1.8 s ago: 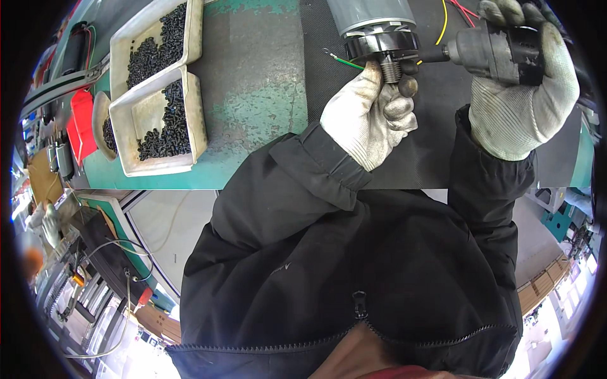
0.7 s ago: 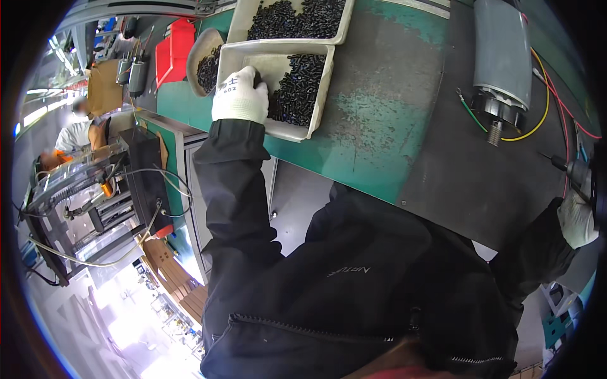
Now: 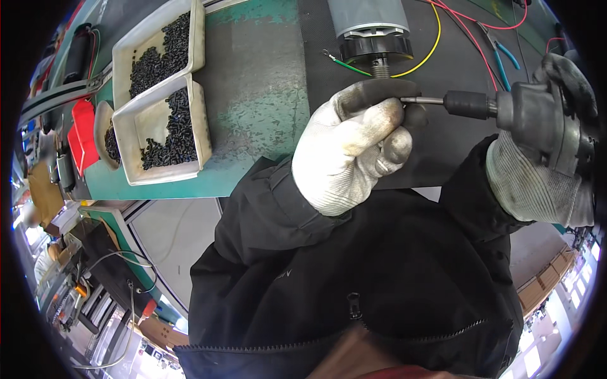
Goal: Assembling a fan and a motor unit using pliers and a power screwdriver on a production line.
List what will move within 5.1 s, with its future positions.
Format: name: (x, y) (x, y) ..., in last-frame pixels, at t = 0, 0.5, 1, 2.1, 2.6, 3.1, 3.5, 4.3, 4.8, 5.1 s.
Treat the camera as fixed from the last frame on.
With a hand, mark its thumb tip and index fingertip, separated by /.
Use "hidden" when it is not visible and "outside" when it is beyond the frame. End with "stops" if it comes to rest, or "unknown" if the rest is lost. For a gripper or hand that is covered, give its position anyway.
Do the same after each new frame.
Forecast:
grey cylindrical motor with black fan: (368, 17) (368, 17) (373, 18) (370, 1) (363, 5) outside stops
grey and black power screwdriver: (539, 118) (514, 115) (490, 51) (551, 77) (570, 81) hidden hidden hidden hidden hidden
blue-handled pliers: (497, 47) (497, 47) (497, 47) (497, 47) (497, 47) (497, 47) (497, 47) (497, 47) (497, 47) (543, 57)
small black screw: (403, 99) (409, 115) (390, 62) hidden hidden hidden hidden hidden hidden hidden
left hand: (380, 102)/(404, 78) (391, 109)/(402, 109) (375, 71)/(395, 76) (392, 72)/(397, 72) (380, 85)/(358, 66) (104, 147)/(101, 149) (115, 122)/(110, 117) (105, 127)/(102, 125) (109, 123)/(103, 124) (94, 125)/(99, 122)

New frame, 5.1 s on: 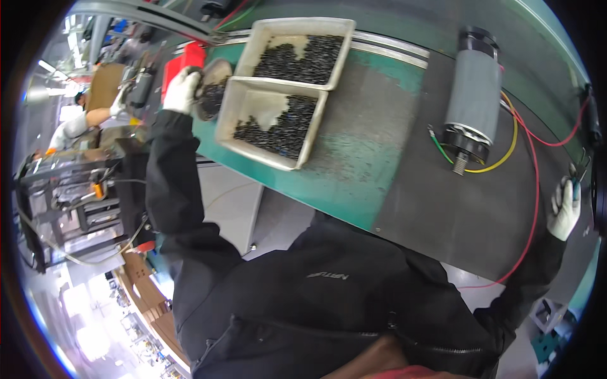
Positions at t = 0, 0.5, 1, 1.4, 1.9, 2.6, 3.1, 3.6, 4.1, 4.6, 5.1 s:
grey cylindrical motor with black fan: (474, 95) (474, 95) (474, 95) (472, 82) (475, 128) (490, 184) (500, 188) (479, 217) (535, 179) (545, 54) (555, 70)
blue-handled pliers: (577, 180) (548, 204) (557, 232) (567, 118) (574, 271) hidden (571, 278) (567, 196) (548, 209) stops
small black retaining ring: hidden (492, 164) (497, 169) hidden hidden hidden hidden (503, 229) hidden hidden hidden
left hand: (200, 74)/(205, 74) (480, 151)/(495, 162) (478, 150)/(497, 156) (494, 16)/outside (542, 119)/(495, 35) (487, 248)/(551, 193) (497, 239)/(549, 217) (486, 264)/(536, 200) (542, 192)/(541, 123) (485, 241)/(477, 259) (467, 226)/(469, 239)
right hand: (569, 186)/(570, 171) (544, 206)/(543, 144) (548, 216)/(549, 150) (551, 99)/(546, 84) (533, 229)/(529, 197) (581, 251)/(579, 189) (542, 291)/(554, 236) (559, 196)/(573, 183) (464, 205)/(497, 164) (536, 44)/(538, 39) (236, 6)/(242, 3)

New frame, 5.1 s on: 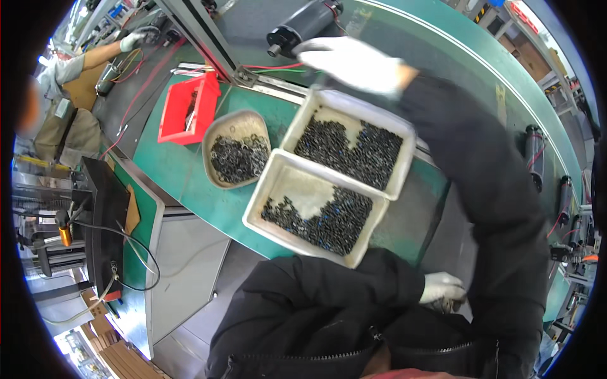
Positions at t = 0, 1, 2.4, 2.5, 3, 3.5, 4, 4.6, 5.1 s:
grey cylindrical motor with black fan: (305, 24) (468, 131) (474, 207) stops
grey and black power screwdriver: (561, 253) (561, 253) (561, 253) (561, 253) (556, 248) (548, 285) (520, 305) (515, 301) (508, 296)
left hand: (460, 294)/(460, 301) (447, 316)/(446, 317) (332, 119)/(317, 108) (312, 102)/(298, 93) (301, 100)/(293, 90) (383, 181)/(387, 171) (478, 284)/(487, 276) (469, 284)/(468, 282) (466, 283)/(463, 293)
right hand: (304, 60)/(299, 52) (493, 163)/(506, 171) (447, 266)/(447, 268) (454, 278)/(451, 268) (555, 255)/(566, 250) (551, 285)/(563, 263) (541, 315)/(547, 293) (537, 308)/(542, 284) (538, 300)/(541, 276)

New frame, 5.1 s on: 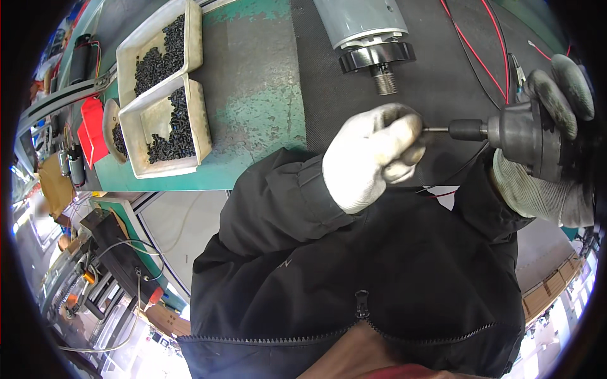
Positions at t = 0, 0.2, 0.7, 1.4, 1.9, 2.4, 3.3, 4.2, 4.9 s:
grey cylindrical motor with black fan: (362, 21) (362, 21) (355, 23) (343, 13) (341, 3) (341, 3) (355, 24) (359, 7) outside
grey and black power screwdriver: (531, 135) (528, 121) (495, 60) (516, 58) (526, 84) (534, 111) (474, 68) (493, 61) hidden
small black screw: (425, 130) (417, 111) hidden hidden hidden hidden hidden hidden hidden
left hand: (409, 114)/(420, 137) (386, 83)/(410, 106) (354, 73)/(383, 77) (380, 85)/(386, 93) (149, 135)/(142, 141) (225, 141)/(200, 104) (352, 76)/(378, 82) (368, 85)/(372, 93) (169, 132)/(160, 130)

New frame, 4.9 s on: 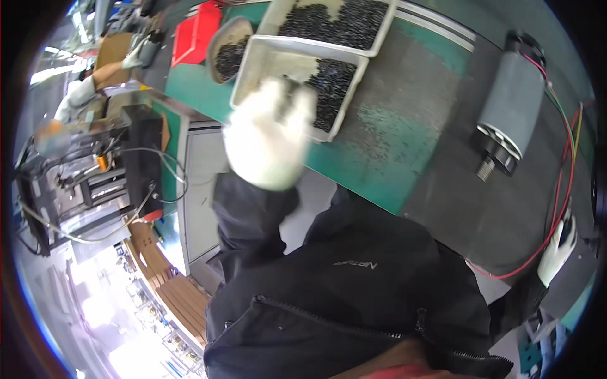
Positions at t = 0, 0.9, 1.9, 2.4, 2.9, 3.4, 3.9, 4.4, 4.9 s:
grey cylindrical motor with black fan: (512, 102) (512, 102) (512, 102) (512, 102) (512, 102) (512, 102) (497, 78) (550, 144) (527, 216)
blue-handled pliers: (566, 223) (566, 223) (567, 255) (576, 255) (577, 255) (570, 243) (561, 103) hidden hidden
small black retaining ring: hidden hidden (543, 225) (552, 217) (551, 209) (540, 199) hidden hidden hidden
left hand: (303, 96)/(292, 88) (224, 42)/(217, 40) (532, 201)/(535, 203) (545, 197)/(545, 198) (547, 194)/(551, 194) (540, 189)/(540, 187) (503, 24)/(487, 11) (559, 222)/(571, 81) (490, 300)/(569, 252)
right hand: (562, 224)/(573, 217) (562, 219)/(573, 209) (567, 263)/(590, 214) unknown

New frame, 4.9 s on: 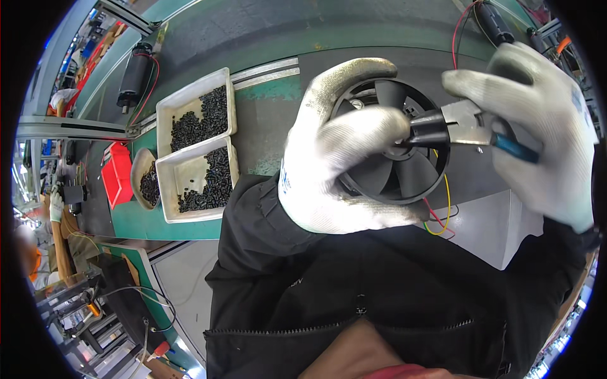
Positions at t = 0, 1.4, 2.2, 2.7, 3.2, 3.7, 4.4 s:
grey cylindrical motor with black fan: (389, 142) (391, 154) (377, 159) (386, 142) (394, 36) (393, 10) outside
blue-handled pliers: (467, 124) (492, 103) (496, 105) (500, 108) (500, 108) hidden hidden
small black retaining ring: hidden (387, 164) (377, 166) (385, 139) hidden hidden hidden
left hand: (412, 218)/(403, 122) (378, 168)/(379, 81) (386, 239)/(371, 68) (392, 208)/(360, 37) (394, 181)/(398, 153) (408, 194)/(404, 185) (413, 190)/(421, 172)
right hand: (509, 133)/(465, 76) (491, 112)/(499, 100) (426, 260)/(402, 165) (430, 213)/(426, 92) (393, 34)/(388, 38) outside (139, 94)/(152, 92)

